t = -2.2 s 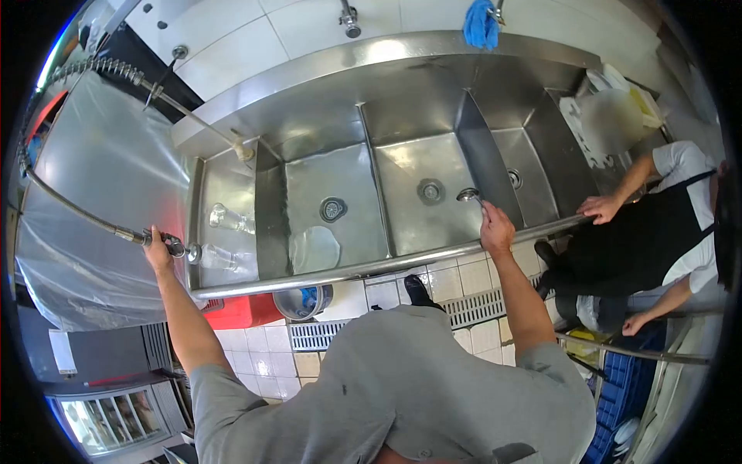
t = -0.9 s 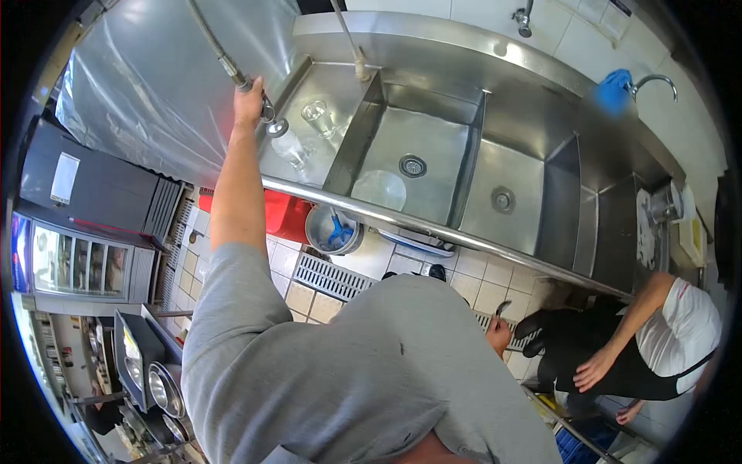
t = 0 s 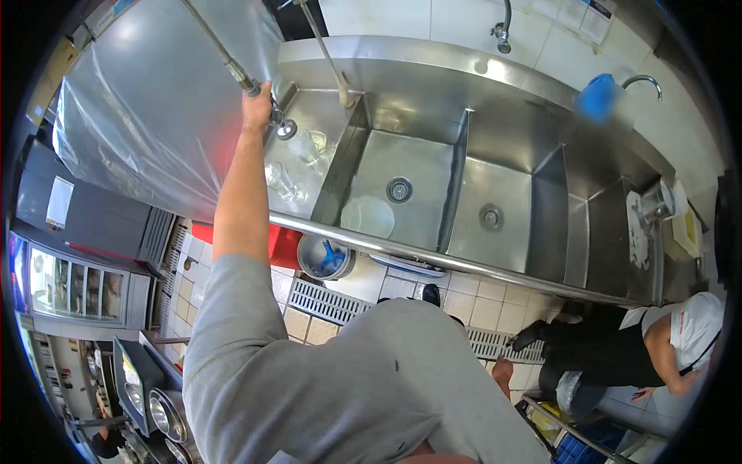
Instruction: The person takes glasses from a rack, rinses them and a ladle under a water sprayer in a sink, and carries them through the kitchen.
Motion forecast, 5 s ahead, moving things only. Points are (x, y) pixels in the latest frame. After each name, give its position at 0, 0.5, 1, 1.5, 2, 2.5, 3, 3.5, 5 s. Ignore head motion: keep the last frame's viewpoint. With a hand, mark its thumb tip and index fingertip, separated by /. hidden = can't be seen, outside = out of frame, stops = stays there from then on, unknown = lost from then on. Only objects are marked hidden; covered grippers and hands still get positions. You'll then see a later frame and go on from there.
metal sprayer head with hose: (275, 111) (291, 114) (307, 97) (290, 100) (278, 119) (274, 124) (272, 122) (273, 118) (265, 119)
small metal ladle: (503, 343) (507, 350) (505, 359) (506, 355) (506, 354) (510, 352) (508, 353) (507, 354) (555, 321)
left hand: (270, 80)/(264, 82) (290, 88)/(286, 83) (317, 72)/(309, 64) (297, 74)/(287, 68) (275, 88)/(268, 86) (264, 95)/(257, 94) (261, 92)/(253, 92) (261, 88)/(257, 89) (262, 79)/(261, 86)
right hand: (499, 352)/(499, 361) (501, 353)/(498, 364) (499, 361)/(496, 371) (501, 361)/(497, 370) (500, 359)/(497, 368) (503, 357)/(500, 366) (502, 357)/(499, 369) (499, 361)/(497, 371) (547, 318)/(537, 330)

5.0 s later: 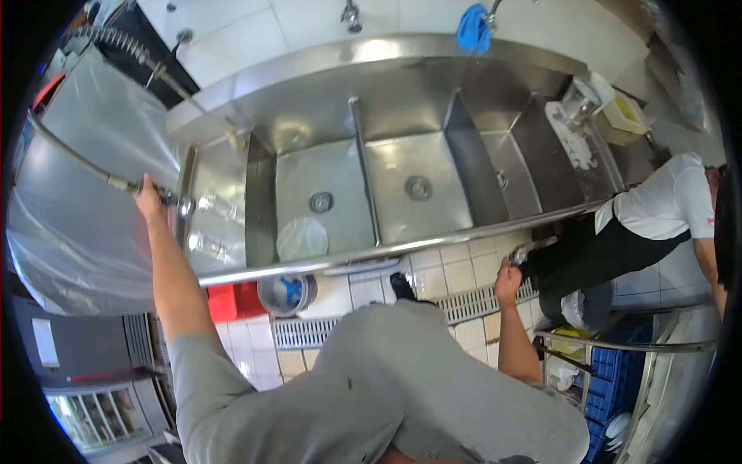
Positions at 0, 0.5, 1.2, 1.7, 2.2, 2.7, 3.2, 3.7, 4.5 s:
metal sprayer head with hose: (167, 197) (153, 224) (161, 226) (179, 189) stops
small metal ladle: (516, 258) (499, 306) (498, 293) (502, 297) (507, 303) stops
left hand: (150, 164)/(152, 169) (130, 195)/(131, 199) (138, 197)/(138, 201) (158, 161)/(157, 164) (162, 155)/(158, 160) (161, 160)/(157, 164) (162, 160)/(164, 162) (161, 156)/(154, 160) (159, 161)/(153, 165)
right hand: (505, 259)/(502, 274) (492, 309)/(492, 315) (491, 293)/(491, 304) (497, 295)/(496, 309) (500, 305)/(499, 320) (500, 299)/(500, 314) (503, 306)/(502, 313) (500, 304)/(501, 318) (494, 307)/(499, 317)

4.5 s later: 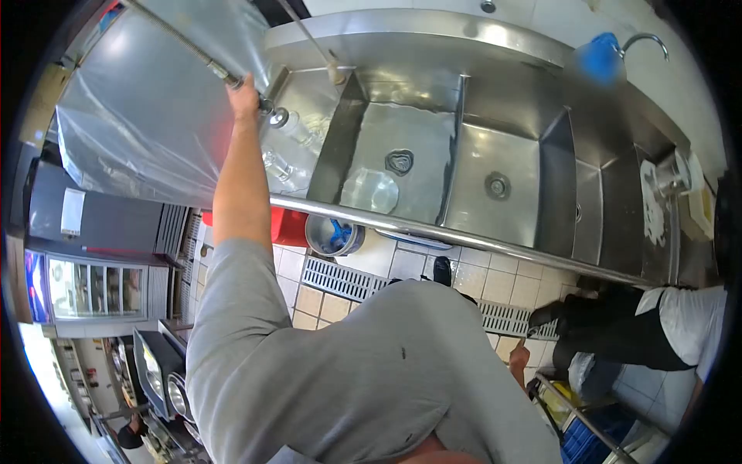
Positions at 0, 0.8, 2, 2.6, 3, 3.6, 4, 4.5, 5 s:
metal sprayer head with hose: (264, 103) (233, 136) (222, 135) (229, 138) stops
small metal ladle: (527, 335) (574, 248) (299, 119) (296, 128) stops
left hand: (248, 71)/(241, 73) (221, 103)/(216, 107) (219, 107)/(218, 107) (218, 106)/(220, 105) (223, 96)/(219, 96) (219, 98)/(214, 98) stops
right hand: (517, 334)/(516, 345) (567, 252)/(569, 257) (290, 109)/(289, 108) (422, 238)/(428, 226) (466, 402)/(464, 412) (485, 354)/(473, 369) (479, 366)/(466, 380) (482, 355)/(470, 370) (475, 367)/(463, 383)

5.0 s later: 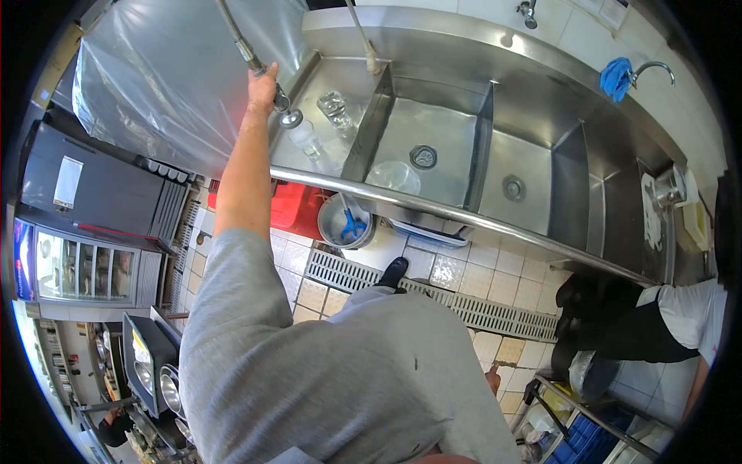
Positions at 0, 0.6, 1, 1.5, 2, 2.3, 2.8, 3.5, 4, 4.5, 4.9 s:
metal sprayer head with hose: (281, 101) (280, 100) (281, 102) (280, 103) (280, 102) (283, 100) (310, 69) (326, 71) (314, 65) (307, 77) (302, 80)
left hand: (277, 61)/(268, 63) (276, 61)/(267, 63) (277, 61)/(268, 64) (275, 62)/(268, 66) (275, 61)/(269, 65) (277, 61)/(274, 64) (305, 32)/(297, 34) (327, 30)/(314, 26) (312, 20)/(294, 21) (299, 36)/(283, 38) (288, 42)/(275, 46)

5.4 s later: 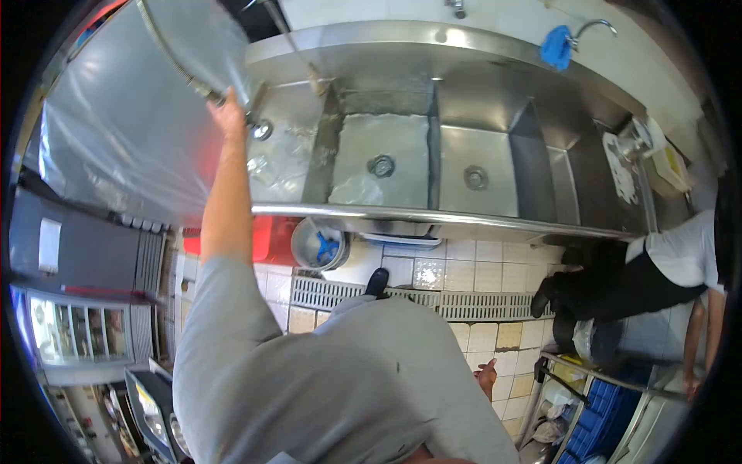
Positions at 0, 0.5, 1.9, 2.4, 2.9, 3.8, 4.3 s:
metal sprayer head with hose: (248, 121) (251, 110) (250, 107) (248, 102) (251, 103) stops
left hand: (231, 84)/(219, 88) (233, 74)/(218, 79) (232, 72)/(220, 76) (235, 66)/(225, 72) (238, 67)/(228, 71) stops

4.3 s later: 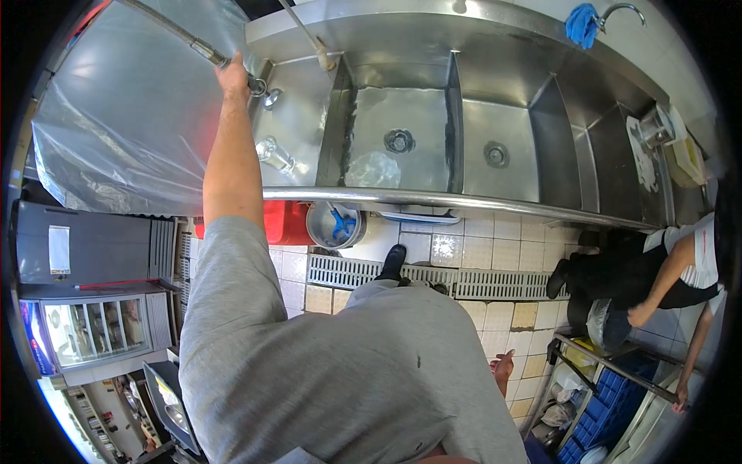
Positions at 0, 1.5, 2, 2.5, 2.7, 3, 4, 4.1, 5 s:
metal sprayer head with hose: (257, 87) (240, 124) (239, 124) (239, 123) (239, 124) (238, 124) (236, 128) (236, 128) (265, 89)
left hand: (240, 50)/(230, 55) (221, 87)/(217, 93) (220, 86)/(215, 92) (222, 86)/(216, 92) (221, 86)/(216, 92) (221, 88)/(216, 93) (217, 92)/(216, 98) (218, 92)/(215, 97) (242, 58)/(240, 60)
right hand: (513, 346)/(497, 352) (516, 339)/(501, 346) (519, 335)/(504, 343) (516, 339)/(501, 347) (518, 335)/(503, 342) (518, 334)/(503, 342) (522, 332)/(506, 340) (523, 331)/(508, 339) (494, 271)/(483, 284)

